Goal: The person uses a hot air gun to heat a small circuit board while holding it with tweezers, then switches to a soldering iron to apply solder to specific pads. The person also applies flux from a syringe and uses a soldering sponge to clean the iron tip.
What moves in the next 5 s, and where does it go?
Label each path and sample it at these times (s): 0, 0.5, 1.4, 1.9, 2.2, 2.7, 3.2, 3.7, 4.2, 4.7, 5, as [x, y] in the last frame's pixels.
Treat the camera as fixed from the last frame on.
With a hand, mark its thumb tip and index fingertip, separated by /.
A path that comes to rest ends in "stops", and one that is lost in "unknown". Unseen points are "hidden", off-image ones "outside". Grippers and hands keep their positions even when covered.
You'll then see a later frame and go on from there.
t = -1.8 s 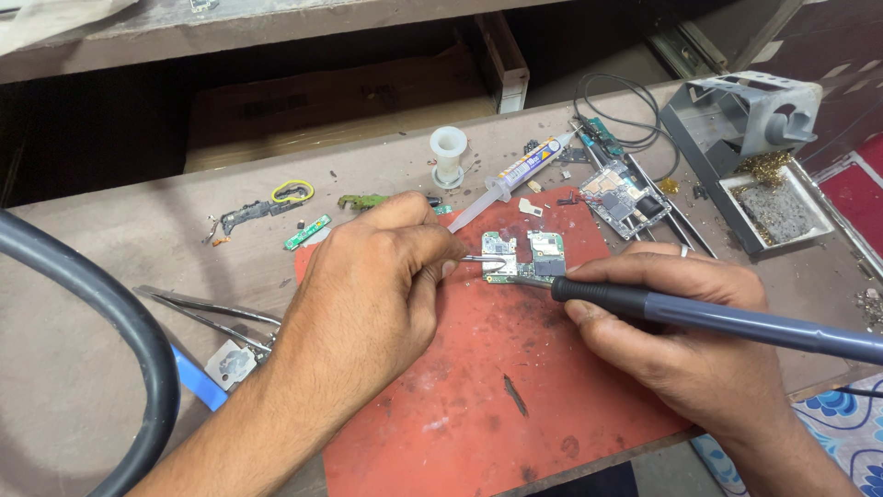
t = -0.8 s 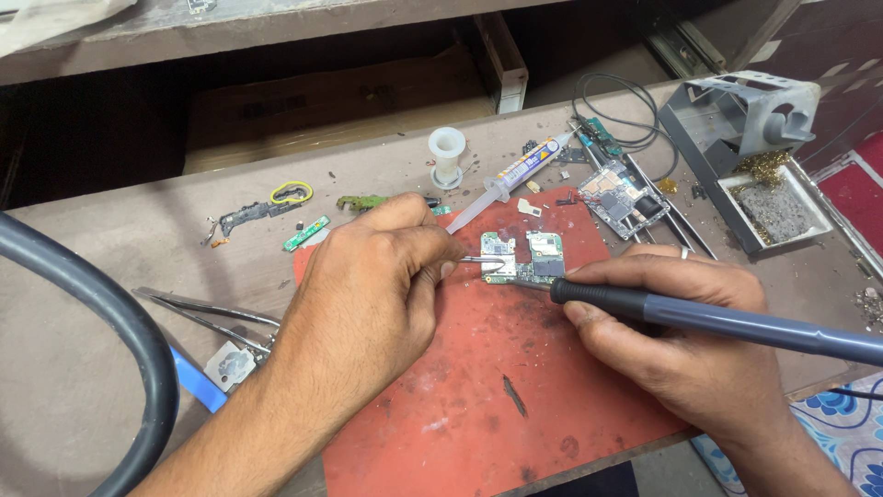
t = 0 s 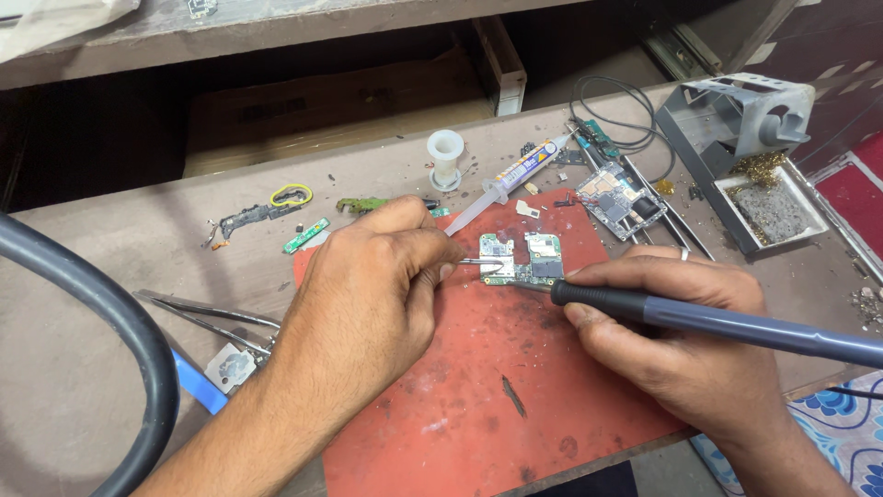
blue-grey soldering iron with black grip: [697, 319] [700, 319] [705, 319] [776, 266] [791, 272] [793, 273] [793, 272] [795, 272] [795, 274] [787, 271] [768, 271]
curved metal tweezers: [466, 261] [467, 260] [468, 261] [468, 249] [494, 214] [531, 181] [531, 182] [531, 181] [531, 181] [509, 226] [481, 263]
left hand: [436, 267]/[454, 261] [435, 267]/[456, 261] [438, 268]/[456, 259] [443, 260]/[457, 239] [460, 232]/[468, 211] [517, 184]/[527, 172] [512, 179]/[526, 168] [513, 182]/[527, 168] [515, 178]/[525, 167] [480, 235]/[499, 211] [448, 283]/[476, 250]
right hand: [577, 310]/[574, 284] [584, 312]/[581, 286] [588, 314]/[584, 285] [706, 239]/[702, 219] [701, 240]/[700, 217] [696, 240]/[693, 219] [694, 239]/[685, 219] [691, 239]/[685, 219] [691, 238]/[685, 219] [686, 242]/[681, 220] [677, 244]/[674, 223]

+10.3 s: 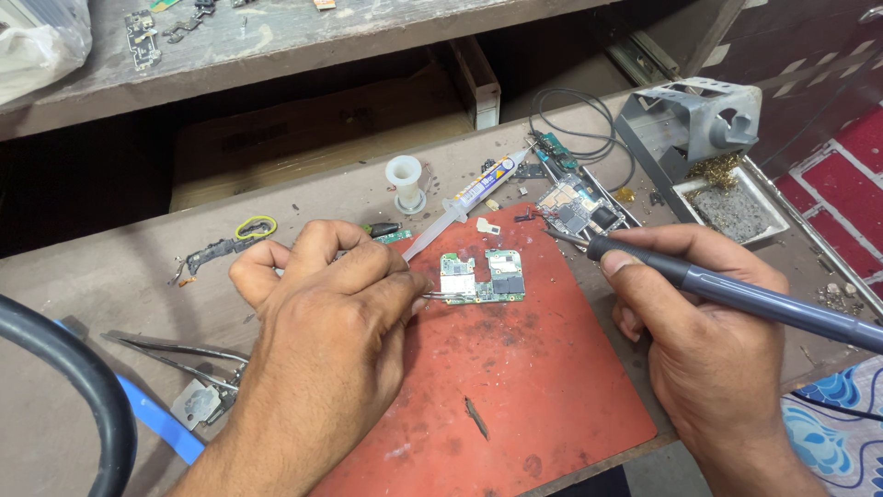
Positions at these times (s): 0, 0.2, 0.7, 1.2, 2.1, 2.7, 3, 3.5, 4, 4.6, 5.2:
blue-grey soldering iron with black grip: [713, 286] [713, 285] [712, 285] [714, 286] [714, 287] [707, 288] [701, 286] [700, 289] [687, 283] [675, 283] [661, 300]
curved metal tweezers: [433, 295] [433, 295] [438, 294] [438, 295] [420, 282] [370, 238] [346, 284] [398, 287] [449, 295] [451, 287] hidden
left hand: [407, 315]/[425, 292] [406, 316]/[424, 290] [415, 314]/[432, 287] [414, 314]/[429, 292] [397, 309]/[415, 277] [348, 263]/[362, 231] [311, 314]/[324, 290] [359, 316]/[387, 286] [422, 304]/[439, 289] [425, 301]/[438, 284] [421, 310]/[439, 295]
right hand: [614, 263]/[614, 240] [615, 263]/[614, 242] [616, 265]/[615, 241] [616, 263]/[616, 240] [617, 264]/[615, 241] [612, 268]/[608, 246] [612, 265]/[607, 243] [606, 266]/[605, 244] [607, 264]/[603, 244] [598, 271]/[597, 250] [582, 299]/[573, 273]

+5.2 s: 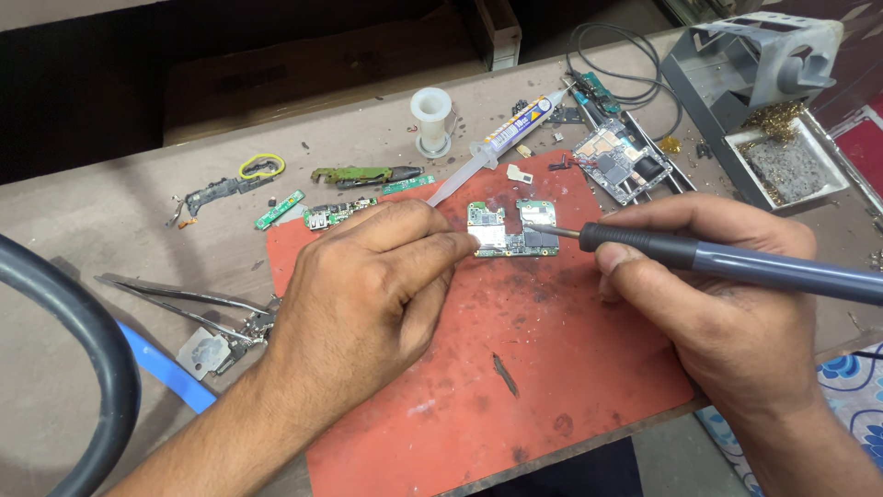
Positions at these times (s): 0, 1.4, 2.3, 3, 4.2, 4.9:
blue-grey soldering iron with black grip: [706, 258] [697, 285] stops
right hand: [616, 256]/[607, 229] [579, 283]/[575, 251] [577, 283]/[573, 251] [579, 284]/[573, 252] stops

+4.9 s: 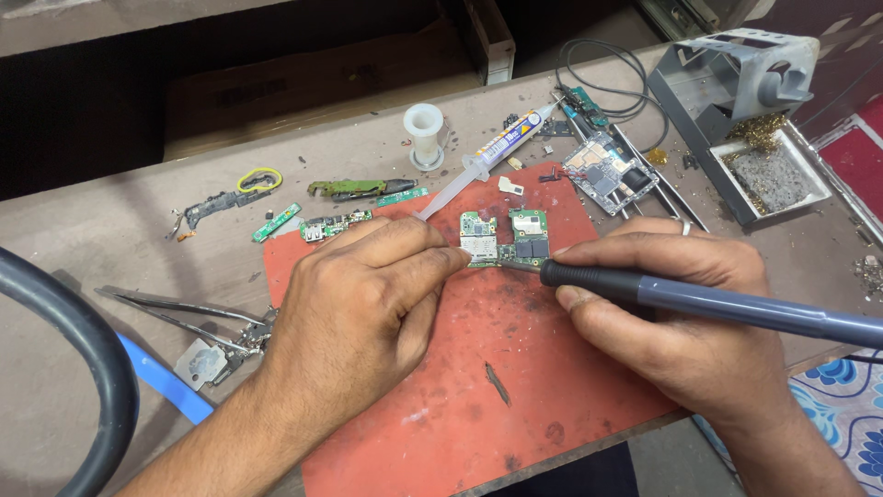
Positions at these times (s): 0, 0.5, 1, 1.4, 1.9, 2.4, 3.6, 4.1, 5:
blue-grey soldering iron with black grip: [690, 298] [690, 298] [690, 297] [688, 296] [689, 296] [689, 297] [695, 312] [688, 369] [690, 370]
right hand: [573, 299]/[563, 264] [573, 297]/[563, 263] [574, 295]/[563, 263] [574, 293]/[564, 263] [573, 294]/[564, 264] [573, 294]/[565, 264] [575, 296]/[567, 260] [542, 319]/[562, 290] [544, 317]/[568, 290]

